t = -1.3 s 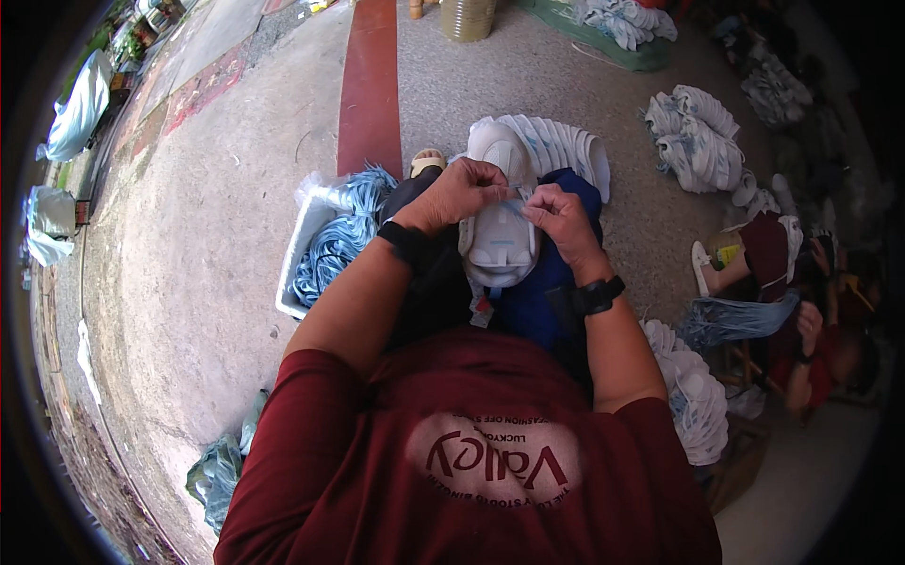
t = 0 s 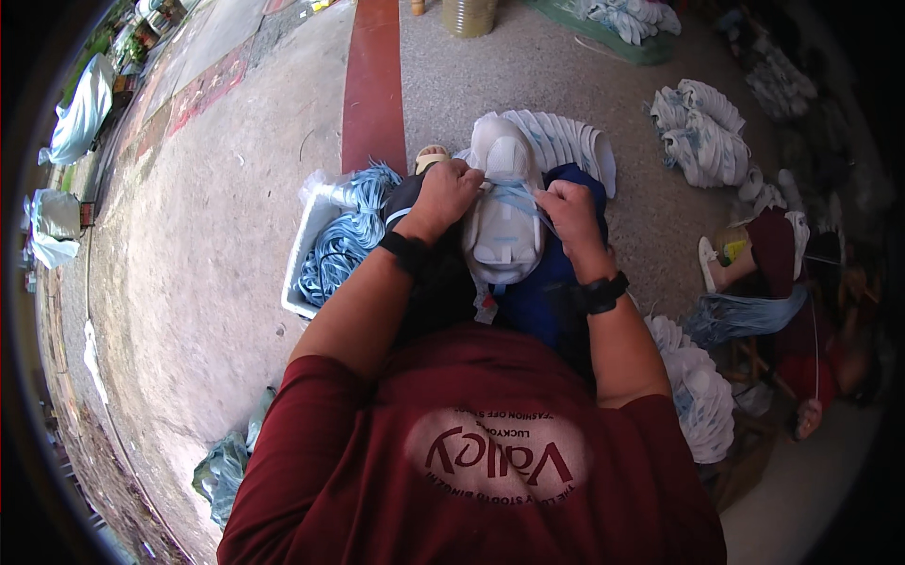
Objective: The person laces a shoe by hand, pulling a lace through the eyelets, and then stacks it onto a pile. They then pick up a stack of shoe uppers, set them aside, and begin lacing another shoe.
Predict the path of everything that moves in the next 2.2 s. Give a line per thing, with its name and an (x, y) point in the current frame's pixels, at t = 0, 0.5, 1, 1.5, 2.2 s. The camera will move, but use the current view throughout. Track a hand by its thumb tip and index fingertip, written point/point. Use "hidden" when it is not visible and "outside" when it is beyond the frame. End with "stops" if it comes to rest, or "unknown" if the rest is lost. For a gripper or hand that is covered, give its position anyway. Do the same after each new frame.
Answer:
left hand: (479, 174)/(469, 184) (493, 186)/(472, 193) (492, 185)/(474, 190) (438, 184)/(424, 195) (473, 227)/(476, 192)
right hand: (536, 193)/(547, 208) (530, 207)/(545, 211) (570, 203)/(575, 189) (611, 220)/(622, 211) (538, 221)/(526, 185)

